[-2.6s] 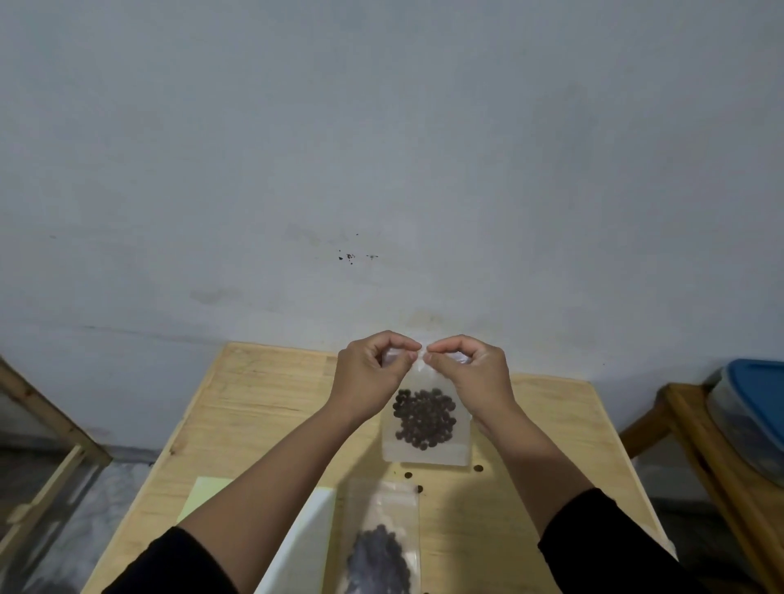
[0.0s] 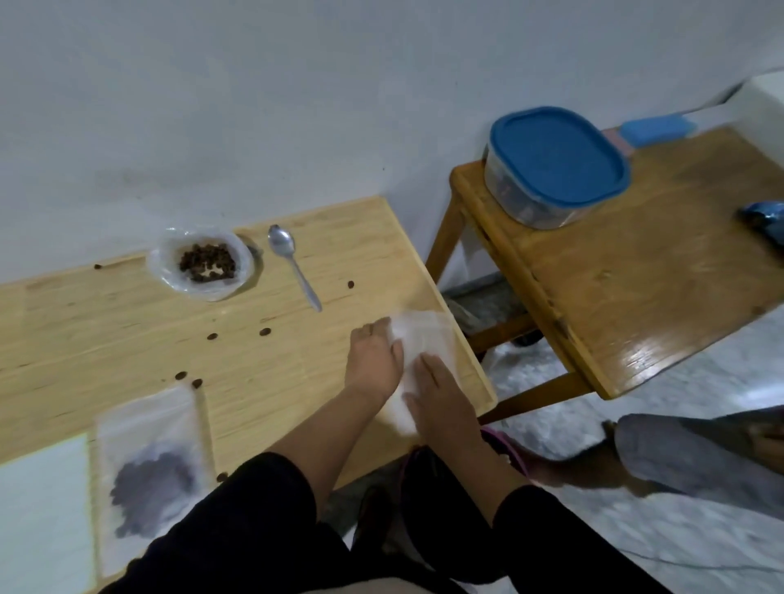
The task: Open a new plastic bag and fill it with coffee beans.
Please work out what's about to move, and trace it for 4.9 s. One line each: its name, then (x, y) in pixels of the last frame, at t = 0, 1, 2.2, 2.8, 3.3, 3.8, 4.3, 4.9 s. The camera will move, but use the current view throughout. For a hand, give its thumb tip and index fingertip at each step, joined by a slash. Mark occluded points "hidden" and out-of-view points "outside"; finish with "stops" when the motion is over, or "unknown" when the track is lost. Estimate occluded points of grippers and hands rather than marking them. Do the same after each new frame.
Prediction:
clear zip bag: (420, 361) (236, 262) (122, 206) (149, 230) (119, 254) (127, 280) (138, 297) (102, 281)
metal spoon: (293, 263) hidden hidden hidden hidden hidden (275, 249) (223, 225)
left hand: (394, 334)/(384, 313) (219, 250)/(196, 224) (96, 205)/(100, 190) (122, 209)/(127, 197) (169, 286)/(83, 182) (162, 305)/(113, 241) (182, 306)/(108, 256) (146, 281)/(54, 237)
right hand: (404, 401)/(415, 370) (252, 247)/(241, 240) (118, 201)/(114, 188) (145, 202)/(126, 196) (150, 229)/(112, 212) (160, 244)/(125, 240) (306, 295)/(306, 282) (260, 252)/(250, 251)

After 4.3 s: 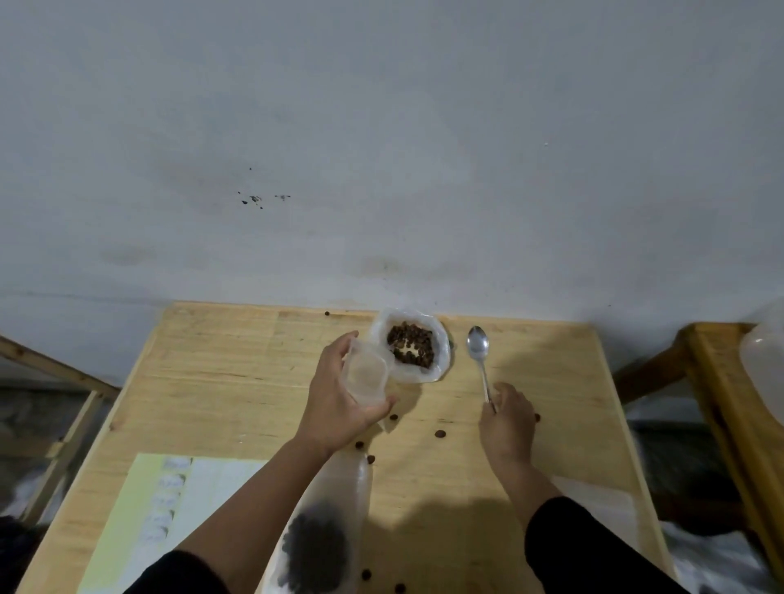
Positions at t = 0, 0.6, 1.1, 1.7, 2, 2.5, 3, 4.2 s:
clear zip bag: (368, 380) (348, 356) (371, 364) (386, 364) stops
metal spoon: (481, 364) (466, 348) (443, 370) (448, 348) (457, 343) (446, 334) (464, 347) (457, 328)
left hand: (396, 401)/(358, 336) (378, 369)/(331, 310) (401, 374)/(358, 318) (417, 369)/(379, 323) (418, 370)/(376, 322) stops
right hand: (488, 412)/(491, 396) (475, 371)/(468, 370) (456, 364)/(444, 376) (463, 350)/(452, 350) (485, 345)/(468, 342) (482, 328)/(459, 331) (489, 352)/(476, 346) (488, 336)/(470, 329)

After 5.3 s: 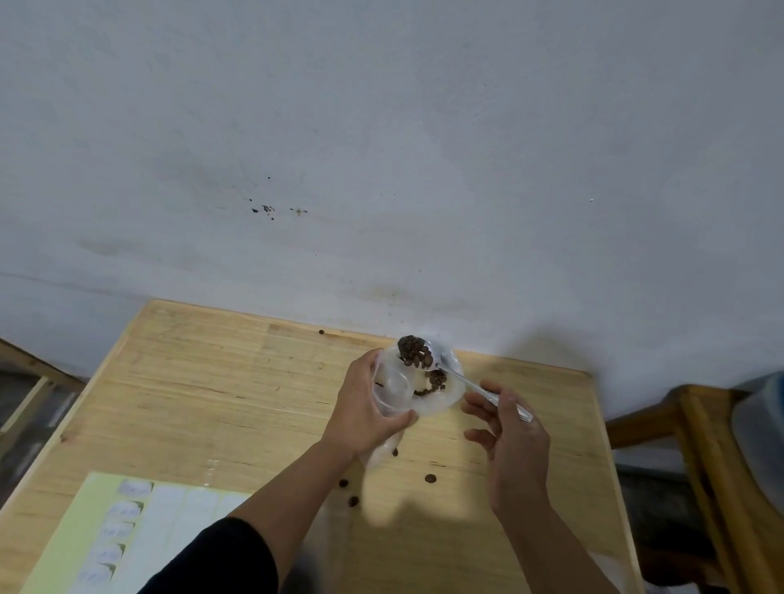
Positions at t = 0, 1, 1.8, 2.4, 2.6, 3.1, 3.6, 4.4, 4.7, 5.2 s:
clear zip bag: (391, 397) (396, 398) (397, 406) (382, 479) (342, 511) (259, 567) (233, 590) outside outside outside
metal spoon: (463, 380) (491, 403) (487, 429) stops
left hand: (418, 410)/(379, 346) (422, 416)/(391, 353) (429, 436)/(388, 350) (376, 390)/(356, 361) (329, 393)/(298, 347) (273, 430)/(273, 435) (282, 442)/(282, 437) (275, 512)/(275, 488) (276, 526)/(276, 489) (319, 535)/(325, 503)
right hand: (502, 391)/(479, 383) (503, 433)/(503, 429) (440, 386)/(432, 385) (419, 371)/(409, 369) (417, 407)/(438, 370) (349, 444)/(351, 445) (297, 444)/(305, 444) (294, 539)/(293, 532) (300, 552)/(321, 507) (343, 562)/(358, 524)

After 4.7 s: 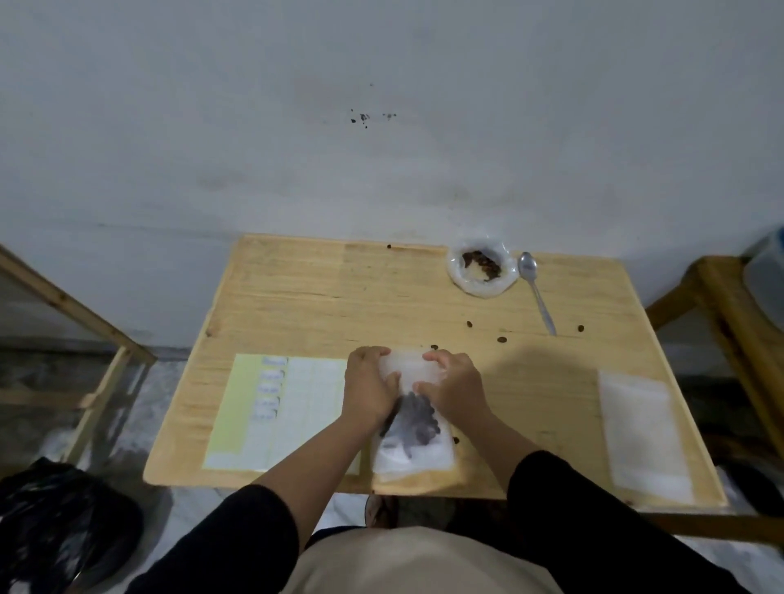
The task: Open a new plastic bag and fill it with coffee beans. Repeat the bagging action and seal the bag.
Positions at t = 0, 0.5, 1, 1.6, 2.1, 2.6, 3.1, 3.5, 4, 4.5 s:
clear zip bag: (644, 435) (644, 435) (644, 435) (607, 426) (613, 424) (579, 284) (498, 260) (489, 247) (503, 226) (490, 251)
left hand: (394, 369)/(386, 348) (433, 362)/(430, 348) (598, 392)/(587, 376) (612, 386)/(605, 360) (616, 362)/(622, 370) (597, 267)/(581, 230) (490, 263)/(492, 232) (490, 228)/(485, 207) (502, 215)/(501, 195) (479, 224)/(484, 214)
right hand: (415, 385)/(424, 357) (453, 381)/(457, 359) (623, 439)/(650, 405) (609, 463)/(636, 429) (651, 406)/(679, 373) (640, 273)/(628, 268) (513, 248)/(501, 247) (498, 229)/(507, 212) (506, 214)/(504, 207) (520, 231)/(504, 225)

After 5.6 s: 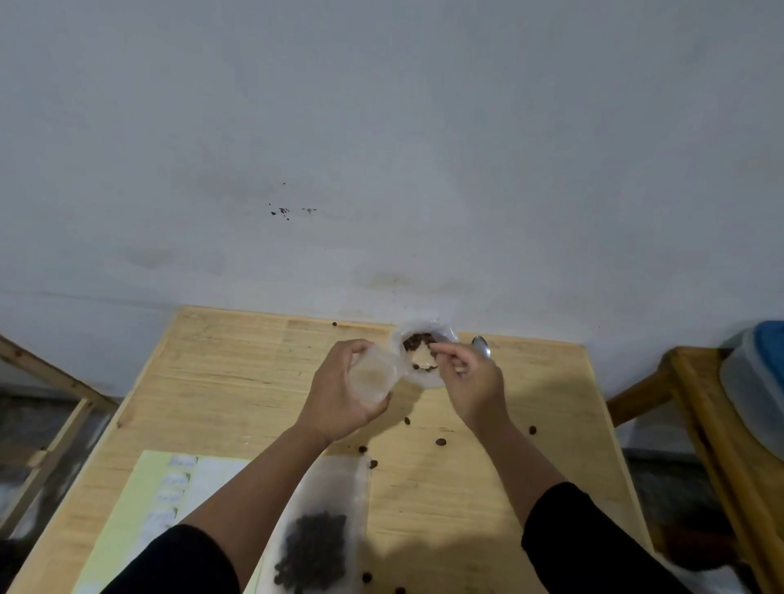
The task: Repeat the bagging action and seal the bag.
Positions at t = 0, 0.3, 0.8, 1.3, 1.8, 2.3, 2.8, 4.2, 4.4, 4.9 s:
clear zip bag: (371, 377) (369, 383) (387, 381) (399, 383) (400, 372) stops
metal spoon: (484, 355) (484, 372) (498, 357) (470, 376) (455, 357) (470, 350) (461, 341) (475, 354) (462, 365) (462, 359)
left hand: (394, 396)/(374, 347) (391, 396)/(364, 348) (410, 395)/(384, 344) (425, 390)/(396, 346) (425, 377)/(397, 339) stops
right hand: (442, 358)/(433, 348) (492, 408)/(491, 403) (514, 384)/(509, 383) (478, 367)/(470, 370) (471, 360)/(463, 355) (498, 353)/(482, 346) (493, 343)/(474, 338) (501, 352)/(486, 350) (488, 368)/(473, 364) (487, 364)/(473, 361)

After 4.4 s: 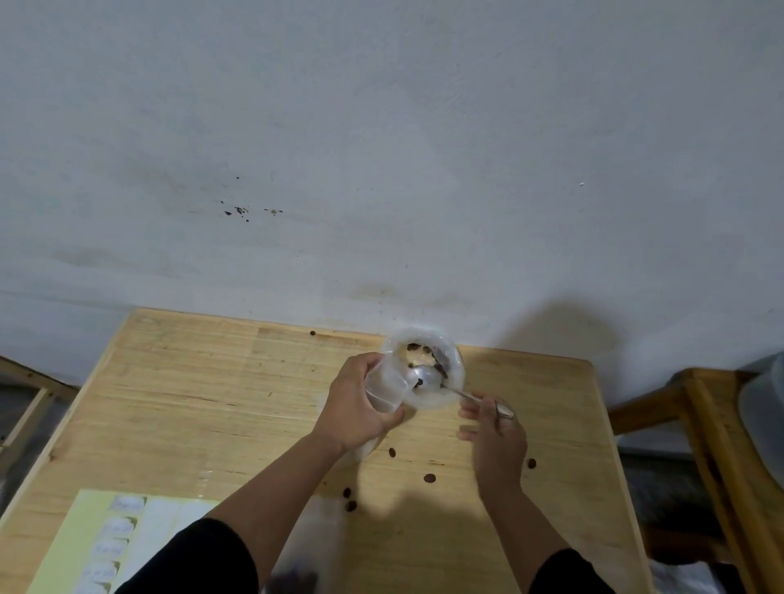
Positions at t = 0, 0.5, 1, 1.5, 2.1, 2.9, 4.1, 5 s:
clear zip bag: (385, 393) (386, 396) (385, 392) (388, 391) (389, 398) (379, 495) (258, 577) outside
metal spoon: (457, 392) (458, 386) (448, 386) (482, 380) (492, 398) (486, 443) stops
left hand: (412, 407)/(385, 353) (414, 407)/(384, 355) (413, 401)/(381, 348) (412, 399)/(381, 347) (414, 411)/(383, 351) (419, 423)/(383, 340) (292, 435)/(302, 432) (278, 531)/(290, 513)
right hand: (488, 399)/(470, 393) (486, 395)/(471, 390) (481, 394)/(465, 385) (491, 434)/(497, 425) (495, 437)/(496, 435) (404, 377)/(400, 382) (320, 449)/(318, 446) (321, 547)/(323, 533)

